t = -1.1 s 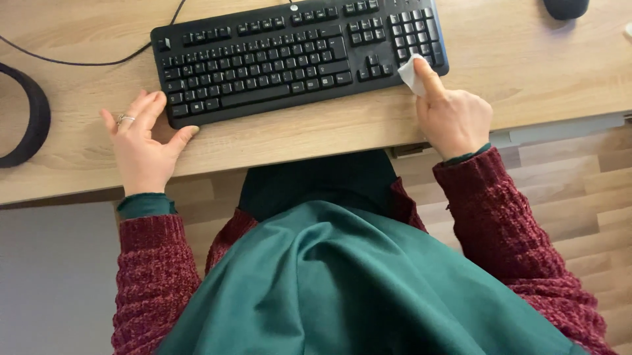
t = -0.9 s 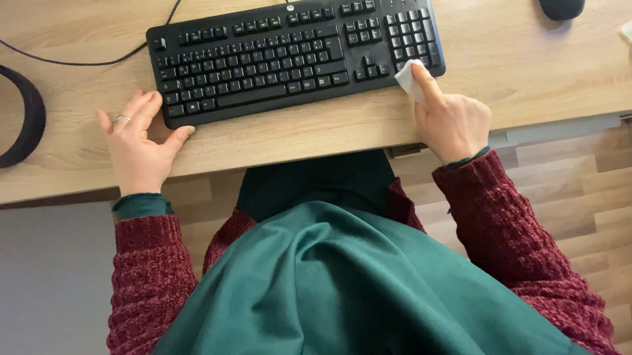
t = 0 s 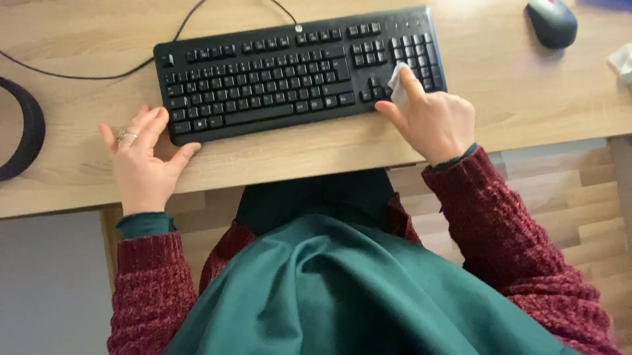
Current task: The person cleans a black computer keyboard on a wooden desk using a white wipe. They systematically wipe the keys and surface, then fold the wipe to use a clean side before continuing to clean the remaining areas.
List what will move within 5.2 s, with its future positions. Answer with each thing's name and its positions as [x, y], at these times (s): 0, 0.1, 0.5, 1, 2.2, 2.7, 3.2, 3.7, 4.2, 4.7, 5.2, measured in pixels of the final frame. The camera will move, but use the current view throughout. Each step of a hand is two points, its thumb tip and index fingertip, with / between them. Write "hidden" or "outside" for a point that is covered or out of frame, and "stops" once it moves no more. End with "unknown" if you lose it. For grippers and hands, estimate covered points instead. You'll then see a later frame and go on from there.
white wipe: [398, 84] [395, 70] [391, 57] [394, 83] [403, 67] [417, 97] [413, 51] [421, 95] [422, 37] [426, 77] [455, 147]
right hand: [378, 105]/[405, 71] [387, 86]/[402, 55] [377, 81]/[400, 44] [382, 113]/[406, 72] [410, 82]/[405, 59] [432, 102]/[425, 89] [424, 65]/[417, 43] [431, 109]/[428, 83] [436, 53]/[428, 31] [432, 98]/[434, 66] [467, 126]/[441, 127]

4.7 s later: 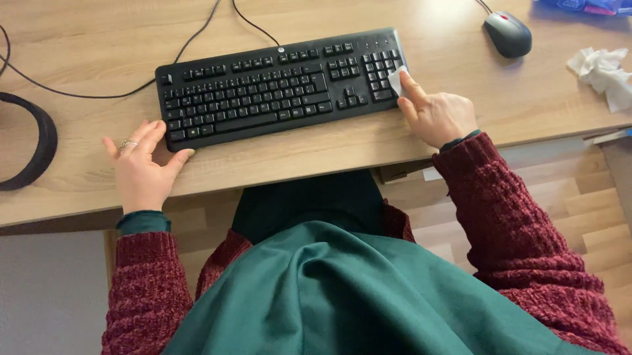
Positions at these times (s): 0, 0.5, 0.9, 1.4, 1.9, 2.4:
white wipe: [397, 81] [426, 140] [372, 181] [291, 207] [260, 206] [256, 199]
left hand: [190, 150]/[166, 128] [191, 149]/[165, 124] [242, 163]/[251, 153] [253, 177]/[257, 177] [210, 178]/[219, 183] [207, 180]/[216, 193]
right hand: [403, 98]/[404, 71] [433, 120]/[411, 122] [381, 173]/[387, 209] [291, 205]/[276, 213] [290, 199]/[284, 211] [309, 183]/[298, 196]

